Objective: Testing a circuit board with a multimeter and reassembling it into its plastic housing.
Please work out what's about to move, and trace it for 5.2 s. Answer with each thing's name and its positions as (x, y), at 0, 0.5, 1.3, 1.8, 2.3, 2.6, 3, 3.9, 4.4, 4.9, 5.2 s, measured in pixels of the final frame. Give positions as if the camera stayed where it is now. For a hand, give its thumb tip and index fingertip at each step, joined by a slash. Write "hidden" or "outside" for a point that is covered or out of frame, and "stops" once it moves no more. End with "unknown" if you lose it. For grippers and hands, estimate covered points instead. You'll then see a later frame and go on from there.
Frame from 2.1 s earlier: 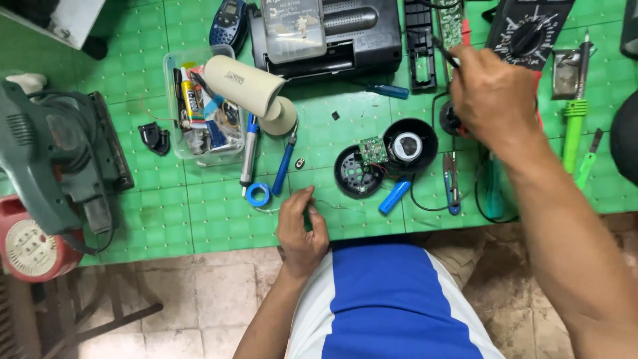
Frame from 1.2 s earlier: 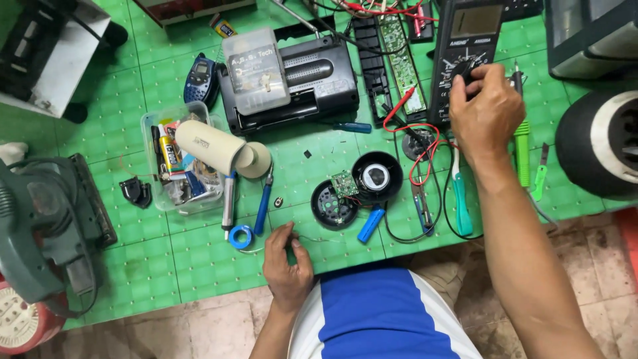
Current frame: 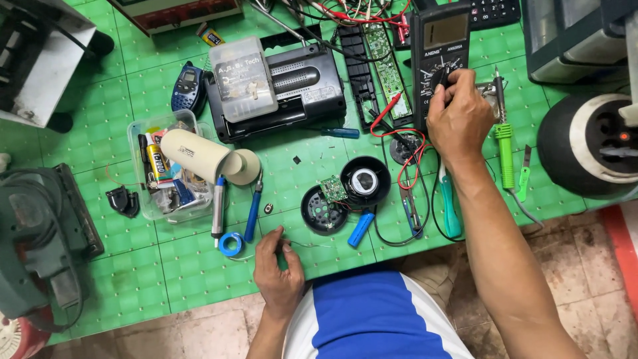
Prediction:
black digital multimeter: (441, 65) (442, 64) (449, 67) (441, 87) (431, 108) stops
left hand: (283, 245)/(280, 232) (283, 245)/(280, 232) (282, 245)/(279, 230) (283, 243)/(279, 229) (281, 245)/(278, 230) (290, 237)/(281, 221) (309, 208)/(306, 182) (316, 186)/(324, 180) (311, 190)/(317, 187) stops
right hand: (441, 88)/(450, 82) (444, 89)/(449, 79) (419, 81)/(475, 51) unknown

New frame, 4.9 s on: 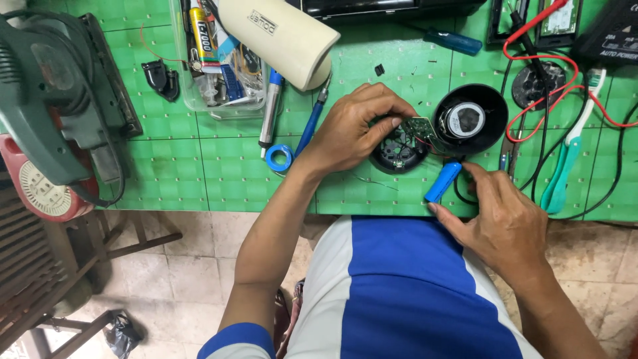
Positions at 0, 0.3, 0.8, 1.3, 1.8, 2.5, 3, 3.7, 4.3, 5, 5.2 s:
round black housing with speaker: (470, 119) (470, 119) (470, 119) (472, 118) (478, 112) (478, 94) stops
left hand: (400, 118)/(413, 115) (397, 117)/(414, 115) (397, 120)/(411, 117) (400, 124)/(413, 116) (401, 121)/(413, 114) (402, 121)/(414, 114) (402, 120)/(412, 114) (400, 117)/(413, 113) (407, 107)/(407, 121) (412, 108)/(408, 122) (398, 105)/(409, 102)
right hand: (430, 201)/(467, 165) (431, 200)/(466, 164) (456, 196)/(483, 163) (505, 124)/(496, 109) (507, 119)/(508, 103) (424, 123)/(426, 101) (426, 109)/(424, 111) (432, 107)/(429, 113) stops

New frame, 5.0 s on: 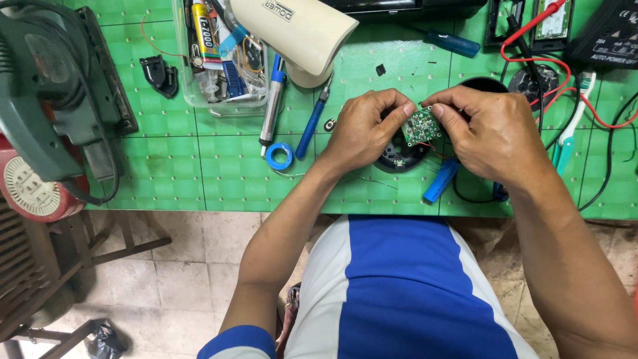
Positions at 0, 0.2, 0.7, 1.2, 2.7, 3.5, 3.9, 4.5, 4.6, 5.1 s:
small green circuit board: (422, 126) (420, 126) (422, 121) (424, 121) (441, 115) stops
left hand: (415, 105)/(410, 120) (400, 103)/(410, 101) (345, 165)/(351, 155) (342, 165)/(347, 156) (432, 124)/(432, 106) (435, 122)/(433, 121) (428, 120)/(433, 124) (416, 122)/(429, 114) (416, 123)/(429, 115) (424, 123)/(431, 113)
right hand: (435, 107)/(429, 105) (436, 108)/(428, 107) (439, 111)/(429, 94) (442, 108)/(433, 95) (465, 105)/(457, 103) stops

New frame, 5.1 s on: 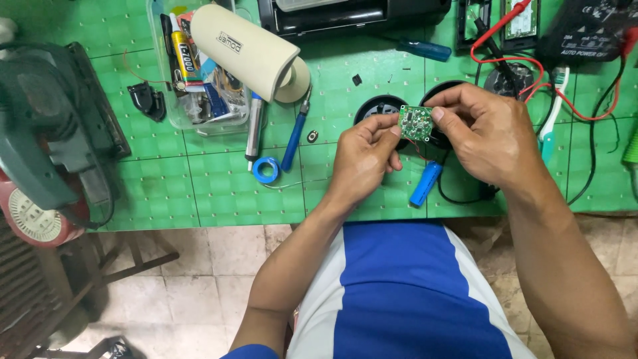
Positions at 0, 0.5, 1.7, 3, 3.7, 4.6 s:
black digital multimeter: (587, 28) (587, 28) (587, 28) (587, 28) (587, 28) outside
right hand: (436, 111)/(430, 109) (437, 114)/(431, 107) (437, 131)/(431, 105) (478, 122)/(474, 103) (609, 60)/(610, 60) outside

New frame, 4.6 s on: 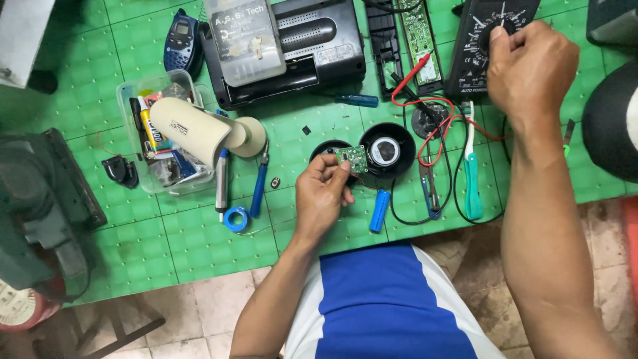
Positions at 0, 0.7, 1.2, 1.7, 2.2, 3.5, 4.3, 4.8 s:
black digital multimeter: (485, 42) (485, 39) (488, 37) (482, 43) (485, 46) (477, 59) stops
red and black test probes: (410, 79) (410, 79) (410, 79) (410, 79) (410, 79) (413, 73) (421, 75) (437, 64)
right hand: (497, 30)/(511, 51) (497, 27)/(506, 52) (497, 28)/(501, 55) (495, 29)/(499, 51) (507, 24)/(509, 42) (413, 61)/(437, 56) (401, 94)/(421, 80) (422, 86)/(434, 81)

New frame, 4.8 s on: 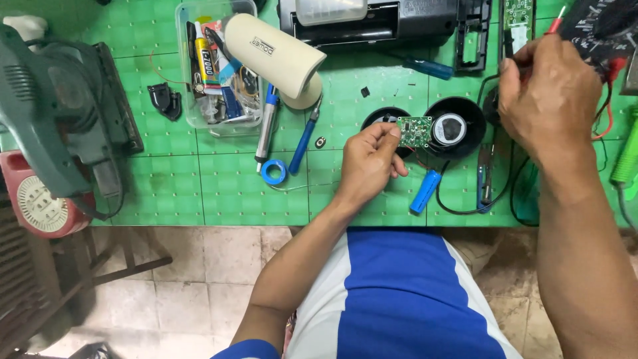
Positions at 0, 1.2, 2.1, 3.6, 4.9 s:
red and black test probes: (538, 38) (484, 139) (485, 143) (471, 135) (469, 129)
left hand: (399, 131)/(407, 135) (398, 132)/(404, 130) (393, 130)/(405, 125) (416, 134)/(412, 124) (419, 131)/(414, 126)
right hand: (510, 63)/(527, 59) (477, 146)/(491, 107) (476, 146)/(475, 133) (467, 139)/(463, 126) (462, 131)/(458, 122)

